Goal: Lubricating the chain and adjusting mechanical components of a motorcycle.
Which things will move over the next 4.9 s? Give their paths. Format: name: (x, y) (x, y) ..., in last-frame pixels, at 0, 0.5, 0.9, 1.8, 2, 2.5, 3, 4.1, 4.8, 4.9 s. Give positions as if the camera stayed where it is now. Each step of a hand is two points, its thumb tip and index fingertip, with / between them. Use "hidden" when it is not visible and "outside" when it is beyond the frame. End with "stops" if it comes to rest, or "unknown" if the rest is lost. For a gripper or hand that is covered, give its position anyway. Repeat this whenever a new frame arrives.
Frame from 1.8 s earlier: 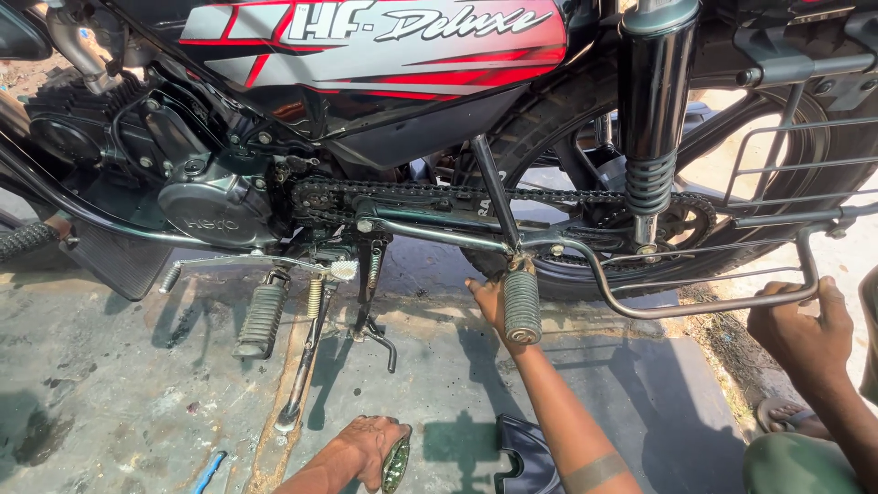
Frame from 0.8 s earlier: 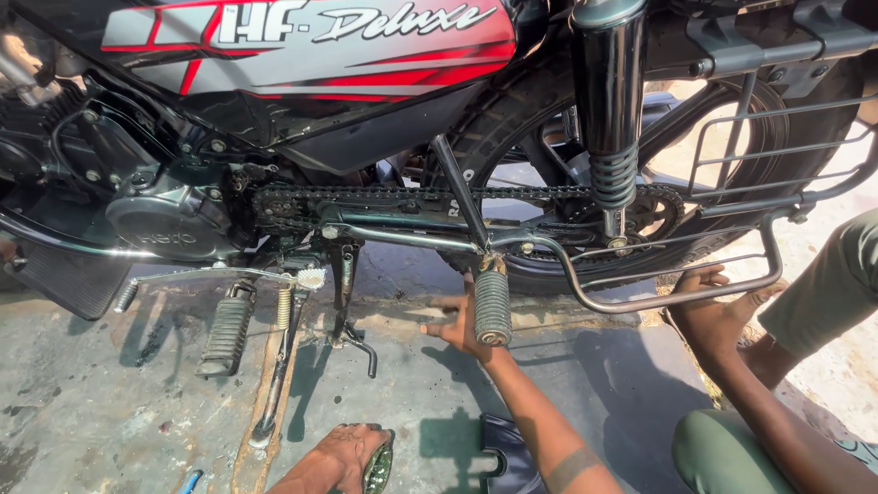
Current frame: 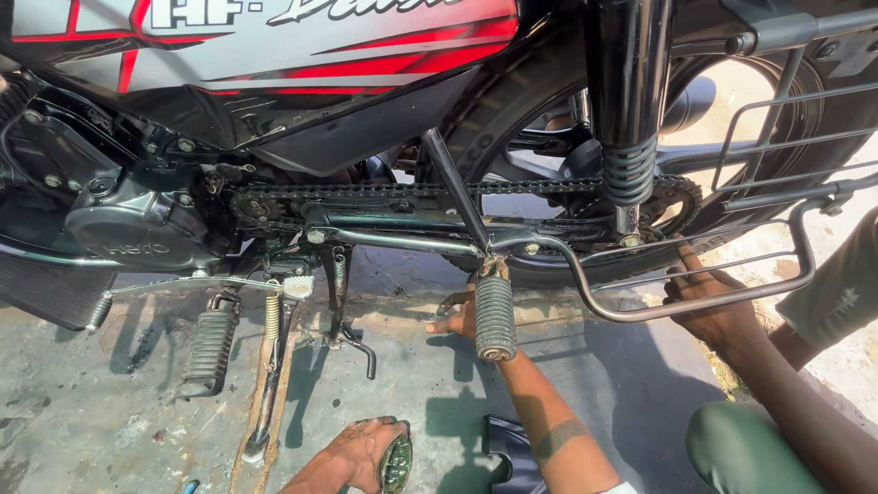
small tub of green grease: (395, 462) (405, 449) (413, 440) (408, 434) (409, 427) (412, 436) (411, 435) (376, 430) (388, 440) (386, 444)
left hand: outside/(402, 429) (406, 484)/(411, 421) (398, 469)/(419, 425) (404, 487)/(415, 423) (415, 480)/(418, 414) (399, 485)/(420, 411) (397, 480)/(414, 412) (364, 473)/(382, 404) (379, 475)/(394, 424) (371, 485)/(390, 421)
right hand: (418, 321)/(473, 266) (463, 318)/(475, 297) (486, 339)/(489, 318) (430, 468)/(410, 448) (423, 467)/(409, 444) (418, 478)/(404, 458) (421, 483)/(408, 461) (469, 272)/(502, 245) (417, 297)/(439, 303) (418, 297)/(437, 301)

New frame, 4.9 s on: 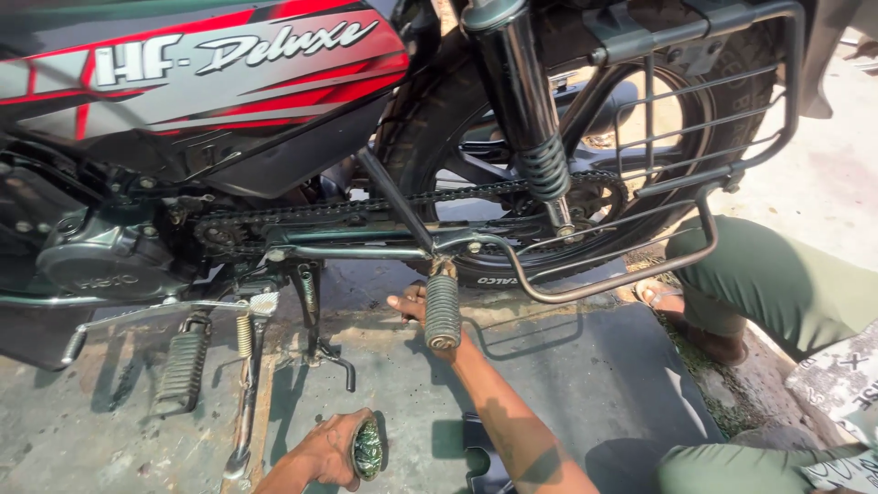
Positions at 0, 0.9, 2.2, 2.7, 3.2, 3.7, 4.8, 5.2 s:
small tub of green grease: (366, 447) (353, 460) (358, 460) (355, 453) (351, 457) (355, 459) (375, 460) (377, 466)
left hand: (353, 488)/(370, 425) outside/(354, 444) outside/(361, 439) outside/(359, 425) outside/(351, 425) outside/(356, 425) outside/(380, 437) outside/(385, 437)
right hand: (387, 301)/(407, 304) (403, 316)/(434, 258) (420, 295)/(406, 259) (716, 253)/(694, 226) (724, 249)/(703, 250) (707, 235)/(695, 252) (669, 252)/(653, 255) (693, 258)/(674, 270)

